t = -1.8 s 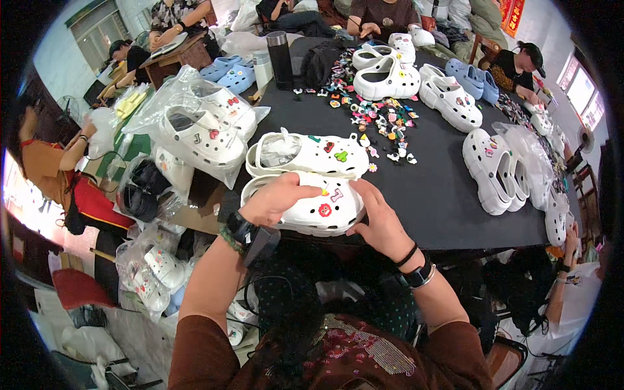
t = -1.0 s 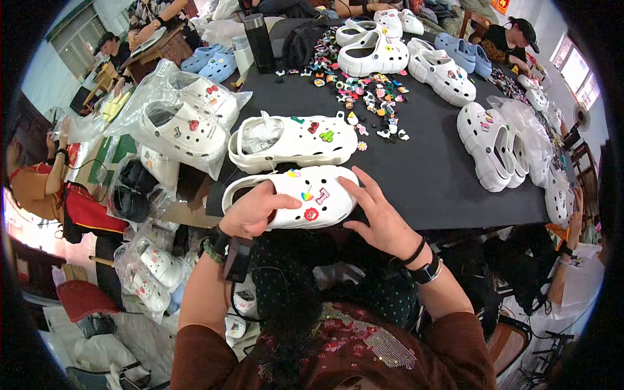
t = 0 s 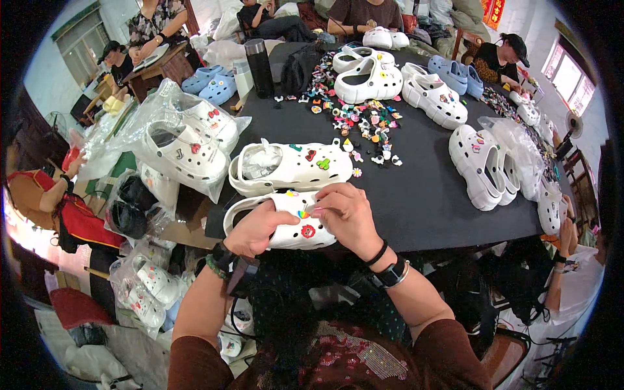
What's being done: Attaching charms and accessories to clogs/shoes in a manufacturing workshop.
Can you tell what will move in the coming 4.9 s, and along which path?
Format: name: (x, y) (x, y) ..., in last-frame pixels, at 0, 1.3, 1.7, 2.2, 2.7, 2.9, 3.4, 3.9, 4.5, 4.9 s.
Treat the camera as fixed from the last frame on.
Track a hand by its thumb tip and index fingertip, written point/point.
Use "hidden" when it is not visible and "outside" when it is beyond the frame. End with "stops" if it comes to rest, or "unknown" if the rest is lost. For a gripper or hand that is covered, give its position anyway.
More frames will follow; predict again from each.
pink letter charm: (315, 211) (384, 175) (384, 175) (384, 175) (384, 175) (384, 175) hidden hidden hidden hidden
small dark charm: hidden hidden hidden hidden hidden (386, 153) (328, 145) (317, 155) hidden hidden
left hand: (298, 220)/(308, 203) (296, 200)/(295, 203) (295, 199)/(295, 200) (296, 199)/(296, 201) (296, 196)/(293, 204) (296, 192)/(280, 203) (294, 159)/(275, 166) (296, 163)/(288, 170) (294, 166)/(290, 172) (294, 169)/(295, 172)
right hand: (318, 211)/(319, 207) (401, 162)/(403, 157) (383, 160)/(387, 151) (372, 152)/(375, 146) (385, 155)/(384, 156) (388, 157)/(388, 153) (329, 151)/(327, 145) (315, 159)/(313, 153) (302, 164)/(303, 160) (305, 166)/(300, 141)

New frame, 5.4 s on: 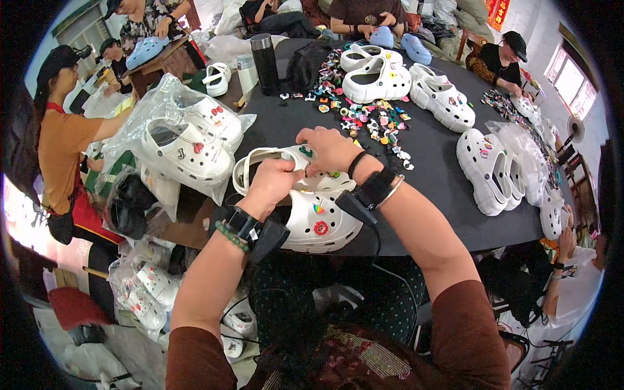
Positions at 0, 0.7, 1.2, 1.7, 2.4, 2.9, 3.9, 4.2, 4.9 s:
small dark charm: hidden hidden hidden hidden (328, 162) (317, 170) (312, 174) (310, 174) hidden
left hand: (301, 176)/(302, 178) (307, 168)/(297, 178) (312, 176)/(297, 185) (312, 172)/(303, 180) (303, 173)/(302, 173) (306, 175)/(307, 174) (304, 175)/(309, 172) (305, 176)/(304, 178) (318, 175)/(305, 179)
right hand: (313, 175)/(301, 143) (316, 176)/(307, 150) (319, 176)/(311, 150) (316, 176)/(309, 149) (335, 166)/(334, 162) (322, 175)/(322, 169) (317, 176)/(318, 173) (315, 175)/(314, 167) (320, 171)/(321, 164)

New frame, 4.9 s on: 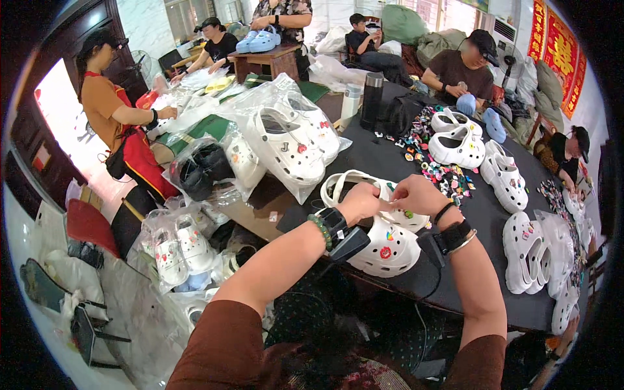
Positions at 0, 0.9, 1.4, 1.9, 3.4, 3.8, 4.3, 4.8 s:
white clog with red round and rainbow charms: (377, 247) (377, 247) (377, 247) (377, 247) (377, 247) (377, 247) (366, 240) (367, 227)
white clog with green cactus charm: (383, 200) (385, 195) (386, 196) (383, 196) (381, 198) (381, 195) (381, 198) (375, 179)
left hand: (391, 209)/(379, 208) (398, 208)/(381, 211) (396, 206)/(380, 210) (392, 209)/(375, 213) (386, 194)/(375, 196) (338, 206)/(342, 182) (334, 221)/(341, 198) (341, 200)/(328, 193)
right hand: (395, 205)/(397, 201) (396, 208)/(397, 188) (397, 208)/(395, 188) (393, 210)/(395, 187) (404, 216)/(410, 195) (441, 252)/(448, 239) (435, 259)/(441, 249) (436, 260)/(441, 250)

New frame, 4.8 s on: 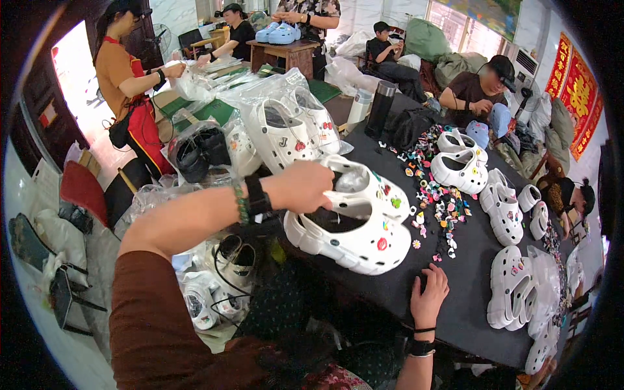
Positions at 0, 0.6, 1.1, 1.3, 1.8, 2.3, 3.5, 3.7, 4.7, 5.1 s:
white clog with red round and rainbow charms: (351, 237) (321, 67) (321, 81) (317, 83) (295, 105) (295, 105) (295, 105) (295, 105) hidden hidden
white clog with green cactus charm: (369, 189) (347, 54) (343, 78) (337, 78) (325, 109) (325, 109) (325, 109) (325, 109) hidden hidden
clear plastic shoe bag: (289, 123) (289, 123) (289, 123) (289, 123) (289, 123) (296, 129) (361, 232) (350, 224) (343, 223) (343, 220)
white clog with J and red heart charms: (285, 138) (285, 138) (285, 138) (285, 138) (285, 138) (285, 138) (352, 236) (351, 236) (357, 241) (357, 241)
white clog with red bow charm: (318, 123) (318, 123) (318, 123) (318, 123) (318, 123) (318, 123) (370, 192) stops
left hand: (329, 205)/(318, 196) (297, 64)/(293, 66) (312, 66)/(306, 63) (310, 70)/(303, 70) (304, 61)/(297, 63) (288, 94)/(265, 88) (302, 138)/(310, 148) (276, 143)/(293, 150) (248, 204)/(267, 197) (299, 171)/(293, 172)
right hand: (419, 281)/(426, 272) (417, 288)/(423, 279) (420, 289)/(426, 278) (420, 290)/(426, 279) (420, 286)/(426, 275) (419, 288)/(426, 278) (418, 279)/(425, 271) (422, 269)/(427, 263) (413, 275)/(416, 263) (428, 250)/(423, 254)

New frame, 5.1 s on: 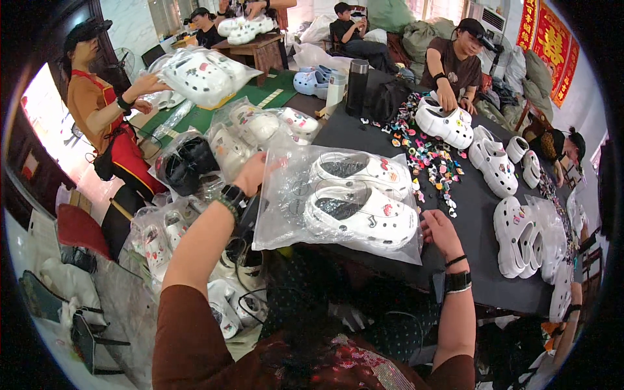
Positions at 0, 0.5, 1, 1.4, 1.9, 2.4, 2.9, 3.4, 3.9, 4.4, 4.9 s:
clear plastic shoe bag: (339, 200) (334, 202) (343, 201) (348, 200) (351, 203) (448, 202) (478, 228) (529, 195) (552, 138) (297, 222) (243, 93)
white clog with J and red heart charms: (361, 216) (361, 216) (361, 216) (361, 216) (354, 220) (333, 227) (364, 230) (362, 220) (364, 225) stops
white clog with red bow charm: (361, 173) (361, 173) (361, 173) (361, 173) (359, 175) (336, 166) (371, 167) (363, 166) (355, 185) stops
left hand: (285, 161)/(279, 163) (263, 167)/(254, 171) (298, 187)/(307, 172) (327, 194)/(343, 169) (328, 204)/(330, 188) (296, 210)/(298, 191) (324, 212)/(328, 193) (334, 206)/(333, 190) (324, 231)/(331, 200) (303, 233)/(332, 208) (191, 121)/(196, 116)
right hand: (426, 213)/(422, 217) (407, 198)/(407, 212) (404, 198)/(405, 204) (402, 197)/(404, 204) (418, 191)/(418, 194) (526, 183)/(523, 184) (550, 213)/(548, 213) (597, 225)/(596, 217) unknown

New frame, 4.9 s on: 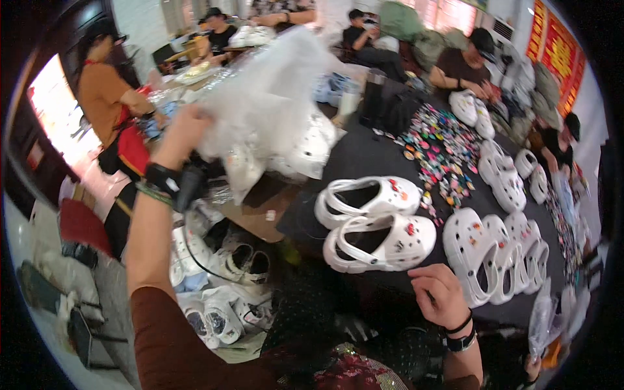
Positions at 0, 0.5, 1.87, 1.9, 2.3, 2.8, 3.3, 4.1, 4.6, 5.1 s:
clear plastic shoe bag: (263, 97) (222, 93) (272, 97) (272, 97) (272, 97) hidden hidden hidden hidden hidden
small orange charm: hidden hidden hidden hidden hidden hidden hidden (436, 178) (421, 251) (409, 249)
left hand: (207, 124)/(212, 118) (181, 92)/(162, 94) (399, 239)/(399, 234) (397, 243)/(398, 236) (390, 256)/(391, 241) (391, 257)/(393, 241) (395, 253)/(396, 239) (396, 255)/(397, 240) (399, 246)/(398, 237) (397, 252)/(398, 241)
right hand: (418, 290)/(418, 283) (415, 299)/(416, 290) (440, 250)/(448, 234) (439, 249)/(447, 234) (440, 216)/(441, 214) (418, 208)/(421, 200) (430, 197)/(428, 200) (439, 184)/(444, 180) (430, 254)/(429, 246) (417, 251)/(419, 245)

